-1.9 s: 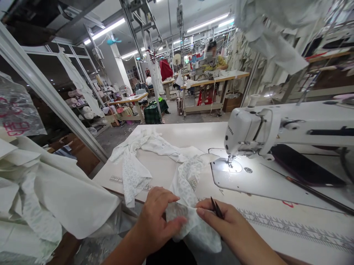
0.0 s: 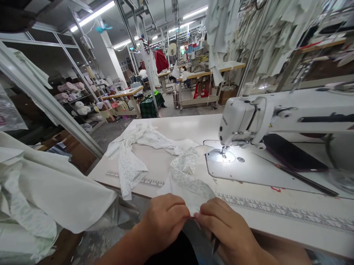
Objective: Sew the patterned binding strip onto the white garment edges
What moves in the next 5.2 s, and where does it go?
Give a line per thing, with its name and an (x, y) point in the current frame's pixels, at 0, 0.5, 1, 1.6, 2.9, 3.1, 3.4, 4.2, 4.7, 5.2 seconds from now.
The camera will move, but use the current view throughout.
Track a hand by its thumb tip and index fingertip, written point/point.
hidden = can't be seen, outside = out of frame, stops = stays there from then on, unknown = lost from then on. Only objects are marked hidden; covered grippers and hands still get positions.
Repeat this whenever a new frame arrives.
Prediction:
red-handled thread snips: (215, 242) (214, 247) (216, 243) (217, 239) (204, 218) (208, 215) (204, 213) stops
left hand: (186, 213)/(189, 218) (187, 217)/(183, 224) (187, 215)/(182, 219) (191, 224)/(181, 216) (184, 213)/(184, 217) (176, 213)/(179, 215) (182, 211)/(183, 201) (178, 211)/(178, 191) (179, 213)/(177, 191) (182, 215)/(180, 194)
right hand: (205, 217)/(193, 220) (204, 222)/(191, 222) (206, 219)/(194, 221) (207, 217)/(196, 219) (192, 211)/(187, 210) (191, 209)/(195, 222) stops

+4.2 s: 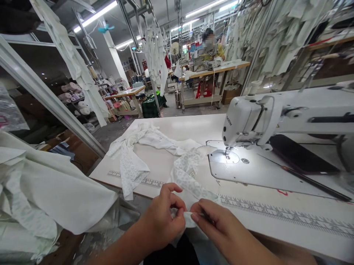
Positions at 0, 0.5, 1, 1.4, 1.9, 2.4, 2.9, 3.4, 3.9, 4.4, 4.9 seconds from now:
white garment with patterned binding: (185, 172) (184, 173) (185, 172) (185, 172) (185, 173) (185, 175) (187, 175) (186, 175) (176, 171) (178, 166) (182, 162)
red-handled thread snips: (208, 217) (209, 219) (208, 218) (208, 218) (209, 219) (227, 212) (224, 214) (224, 240) (238, 246) (249, 250) (328, 199)
left hand: (180, 213)/(180, 192) (180, 215)/(179, 193) (183, 217)/(182, 195) (182, 216)/(182, 200) (182, 210)/(186, 214) (155, 188)/(158, 191) (182, 207)/(176, 215) (192, 210)/(191, 225) (171, 133)/(175, 131) (221, 176)/(222, 173) (221, 183)/(227, 175)
right hand: (192, 211)/(197, 226) (191, 211)/(195, 225) (192, 211)/(195, 225) (192, 212)/(195, 226) (193, 211)/(195, 225) (204, 209)/(211, 223) (205, 208)/(214, 224) (213, 237)/(209, 244) (246, 262)/(220, 242) (258, 244)/(229, 218) (267, 181)/(254, 168)

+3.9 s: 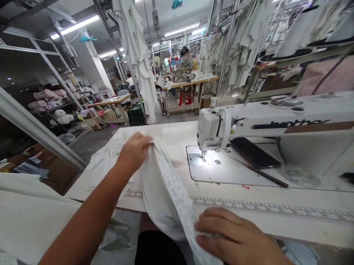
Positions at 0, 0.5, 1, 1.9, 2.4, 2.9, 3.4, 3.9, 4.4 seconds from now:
white garment with patterned binding: (155, 178) (160, 172) (164, 168) (170, 160) (166, 162) (164, 161) (167, 159) (167, 159) (167, 155)
red-handled thread snips: (211, 242) (223, 244) (273, 187) (254, 176) stops
left hand: (151, 142)/(155, 140) (198, 178)/(199, 176) (198, 185)/(203, 177) (202, 164)/(203, 168) (194, 169)/(195, 174) (194, 169)/(196, 168) (202, 170)/(209, 173) (201, 162)/(204, 161) (200, 158)/(198, 162)
right hand: (212, 255)/(192, 242) (229, 237)/(205, 218) (233, 178)/(224, 168) (213, 185)/(206, 179) (203, 169)/(203, 174) (201, 166)/(205, 175) (216, 180)/(203, 177) (210, 186)/(205, 173) (208, 179)/(203, 170)

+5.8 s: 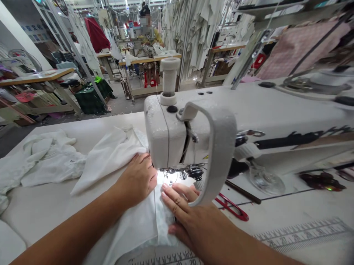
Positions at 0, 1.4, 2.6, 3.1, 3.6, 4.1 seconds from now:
white garment with patterned binding: (111, 180) (101, 208) (100, 197) (102, 193) (103, 189) (102, 192)
right hand: (165, 225)/(160, 194) (181, 241)/(176, 252) outside/(175, 262) outside/(176, 257) (194, 262)/(173, 247) outside/(174, 258)

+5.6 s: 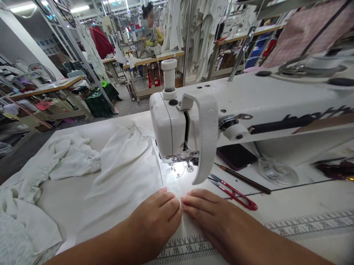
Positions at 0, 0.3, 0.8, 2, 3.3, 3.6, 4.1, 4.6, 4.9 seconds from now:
white garment with patterned binding: (119, 181) (121, 176) (124, 163) (110, 166) (71, 261) outside outside outside outside
red-handled thread snips: (233, 193) (233, 193) hidden hidden (228, 196) (201, 214) outside outside outside
left hand: (174, 218)/(182, 215) (174, 209)/(177, 214) (172, 187)/(173, 191) (167, 180)/(168, 173) outside outside outside outside outside
right hand: (196, 219)/(178, 209) (196, 211)/(179, 202) (187, 194)/(179, 193) (188, 183)/(185, 189) (224, 195)/(216, 187) (203, 222)/(192, 201) outside outside outside

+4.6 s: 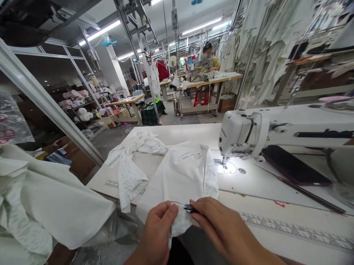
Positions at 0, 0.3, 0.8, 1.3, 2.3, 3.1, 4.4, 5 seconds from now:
red-handled thread snips: (192, 209) (191, 209) (205, 195) (196, 194) (191, 208) (191, 206) (190, 207) (191, 212)
left hand: (177, 204)/(184, 207) (180, 204)/(188, 210) (174, 199)/(179, 202) (170, 196)/(174, 201) (176, 199)/(167, 195) (177, 198)/(168, 195) (181, 203)/(174, 197) (181, 201)/(172, 197)
right hand: (196, 215)/(187, 206) (193, 213)/(185, 206) (200, 197)/(196, 190) (188, 194)/(187, 186) (193, 213)/(184, 196) (192, 212)/(183, 194) (195, 209)/(183, 206) (201, 212)/(183, 204)

